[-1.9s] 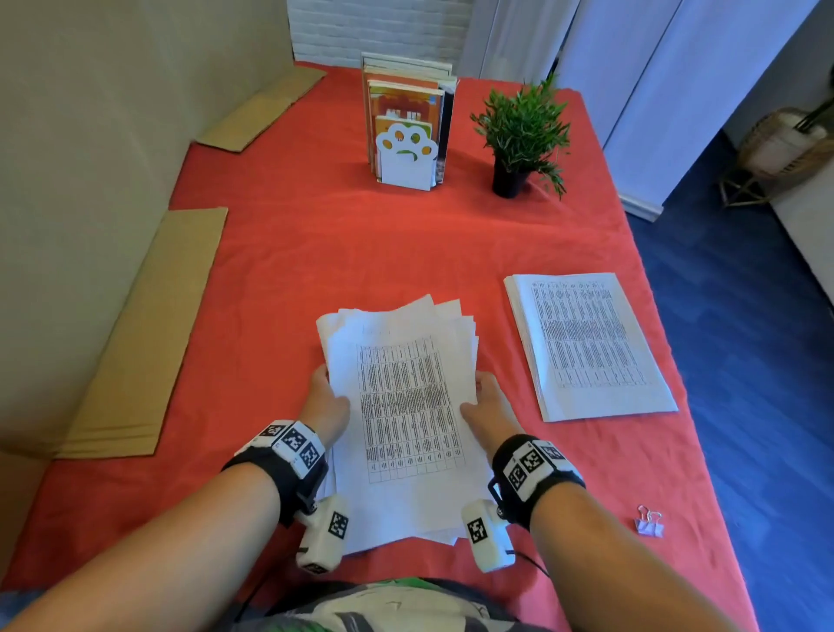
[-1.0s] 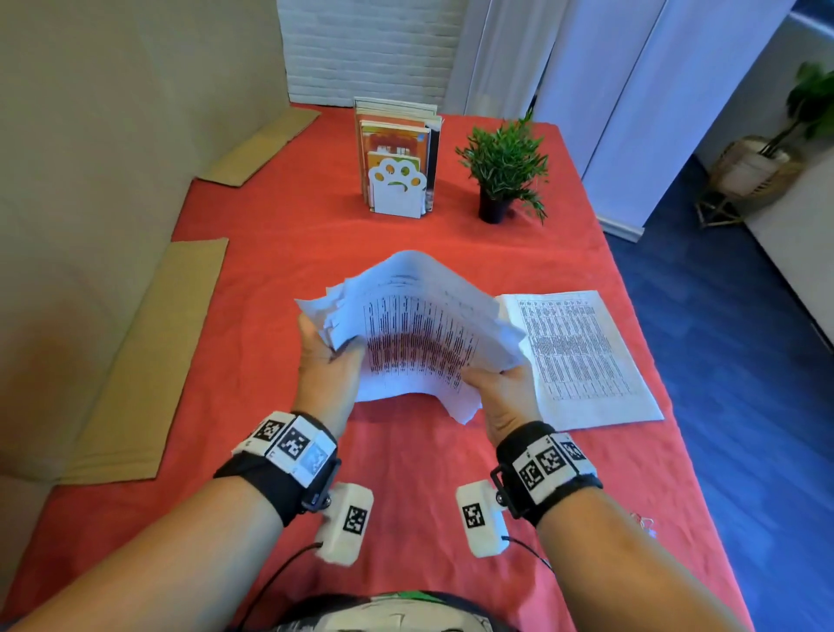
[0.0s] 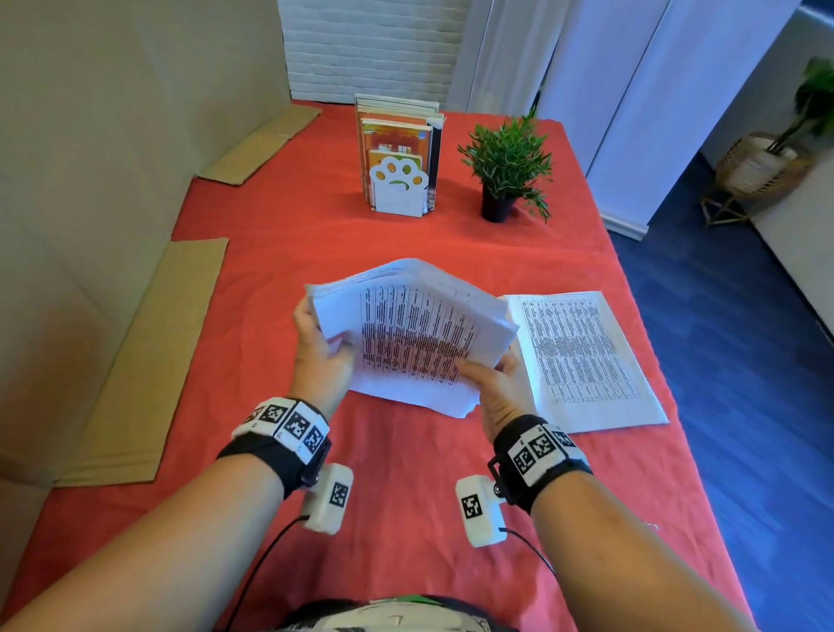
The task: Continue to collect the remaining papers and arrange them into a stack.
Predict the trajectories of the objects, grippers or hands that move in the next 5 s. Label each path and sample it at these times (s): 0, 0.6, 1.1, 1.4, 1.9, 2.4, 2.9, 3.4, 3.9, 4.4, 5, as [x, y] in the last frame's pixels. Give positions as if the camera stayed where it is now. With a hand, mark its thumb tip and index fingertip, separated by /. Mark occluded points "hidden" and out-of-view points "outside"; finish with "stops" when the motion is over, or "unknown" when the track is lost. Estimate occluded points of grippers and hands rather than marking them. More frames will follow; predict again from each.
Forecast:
thick stack of loose printed papers: [413, 335] [411, 336] [413, 338] [411, 341] [407, 343] [413, 344] [405, 362] [400, 374] [411, 340] [401, 349] [469, 391]
left hand: [353, 337]/[324, 291] [364, 343]/[339, 311] [357, 370]/[350, 322] [372, 343]/[327, 309] [324, 274]/[320, 273] [347, 346]/[342, 316] [343, 363]/[341, 343] [347, 375]/[339, 345] [346, 348]/[340, 324] [356, 387]/[343, 362] [433, 429]/[420, 394]
right hand: [454, 370]/[457, 349] [485, 323]/[494, 254] [477, 359]/[484, 301] [462, 364]/[466, 335] [450, 362]/[457, 335] [451, 358]/[459, 326] [469, 347]/[485, 295] [475, 339]/[474, 287] [471, 343]/[476, 337] [458, 395]/[464, 386] [536, 409]/[534, 403]

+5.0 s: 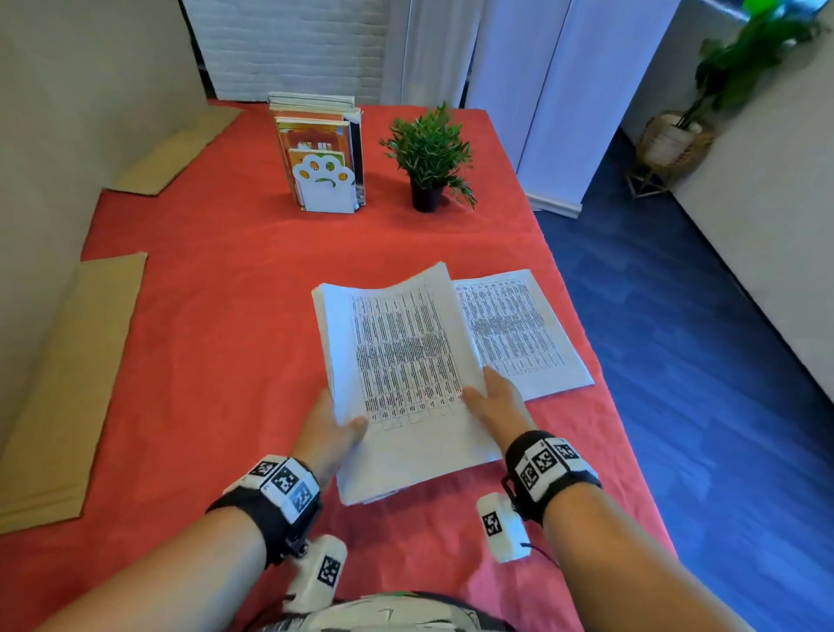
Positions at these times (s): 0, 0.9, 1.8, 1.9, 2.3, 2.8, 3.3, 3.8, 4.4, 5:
thick stack of loose printed papers: [401, 378] [409, 428] [412, 441] [411, 444] [408, 431] [431, 362] [442, 384] [441, 381] [436, 373] [438, 367]
neat stack of printed papers: [517, 331] [501, 335] [445, 309] [423, 368] [404, 425] [426, 361] [435, 382] [433, 379] [428, 372] [431, 368]
left hand: [369, 419]/[355, 387] [373, 465]/[354, 452] [351, 435]/[359, 445] [339, 420]/[346, 434] [359, 439]/[352, 438] [371, 400]/[371, 370] [392, 354]/[334, 327] [381, 352]/[346, 338] [386, 377]/[352, 338] [385, 378]/[360, 347]
right hand: [466, 386]/[465, 381] [556, 365]/[573, 369] [525, 333]/[520, 322] [497, 380]/[494, 372] [484, 437]/[479, 414] [484, 375]/[484, 353] [488, 408]/[483, 373] [478, 399]/[476, 364] [506, 352]/[505, 296] [488, 375]/[493, 337]

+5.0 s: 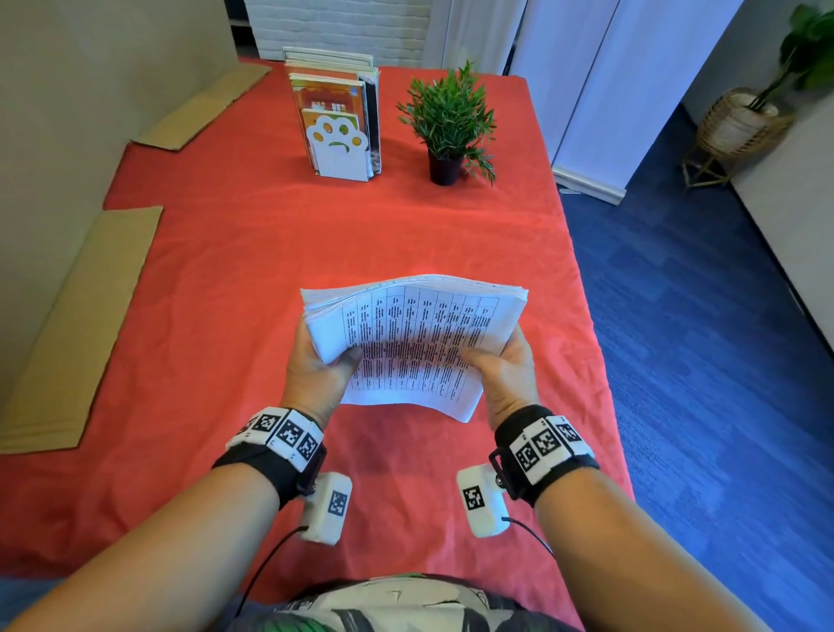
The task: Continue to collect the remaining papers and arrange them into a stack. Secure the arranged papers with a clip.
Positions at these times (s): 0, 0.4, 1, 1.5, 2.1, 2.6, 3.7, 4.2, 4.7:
thick stack of loose printed papers: [414, 345] [414, 354] [396, 449] [388, 460] [378, 468] [380, 474] [389, 481] stops
neat stack of printed papers: [414, 345] [414, 354] [396, 449] [388, 460] [378, 468] [380, 474] [389, 481] stops
purple binder clip: hidden hidden hidden [427, 428] [409, 441] [411, 443] [383, 372] stops
left hand: [360, 350]/[339, 316] [364, 351]/[350, 321] [343, 437]/[333, 421] [339, 451]/[308, 427] [328, 419]/[324, 349] [354, 381]/[354, 376] [372, 383]/[370, 384] stops
right hand: [467, 358]/[474, 320] [468, 348]/[469, 329] [547, 479]/[567, 455] [425, 420]/[437, 427] [408, 427]/[403, 444] [413, 430]/[405, 442] [388, 364]/[378, 360] [392, 374]/[382, 374] [392, 412]/[392, 411]

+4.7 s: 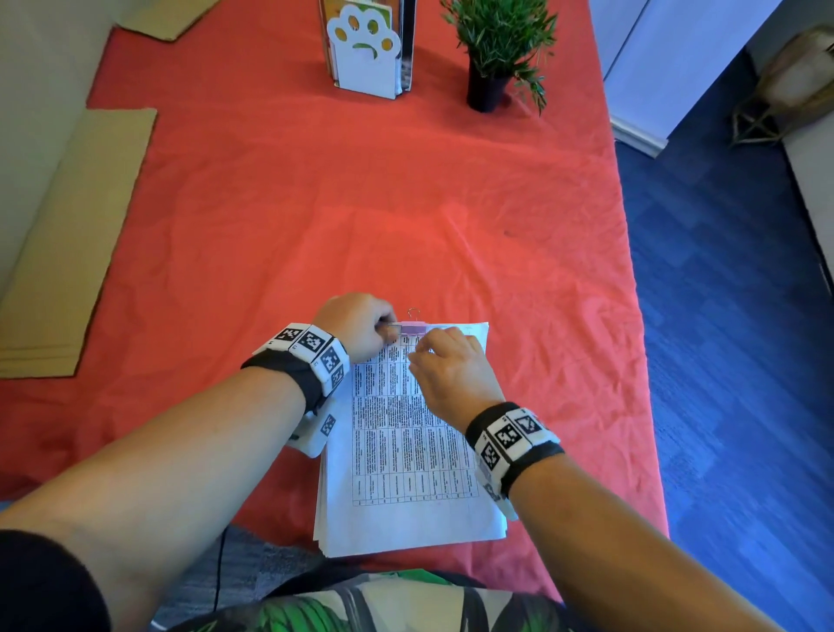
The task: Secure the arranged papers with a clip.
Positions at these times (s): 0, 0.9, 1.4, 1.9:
thick stack of loose printed papers: [409, 434] [417, 340] [445, 300] [423, 291]
neat stack of printed papers: [409, 434] [417, 340] [445, 300] [423, 291]
purple binder clip: [413, 327] [391, 234] [459, 201] [424, 212]
left hand: [397, 331]/[394, 335] [363, 232]/[369, 221] [389, 335]/[371, 313] [364, 313]/[354, 300]
right hand: [417, 366]/[417, 365] [482, 338]/[487, 344] [508, 309]/[504, 308] [491, 332]/[490, 328]

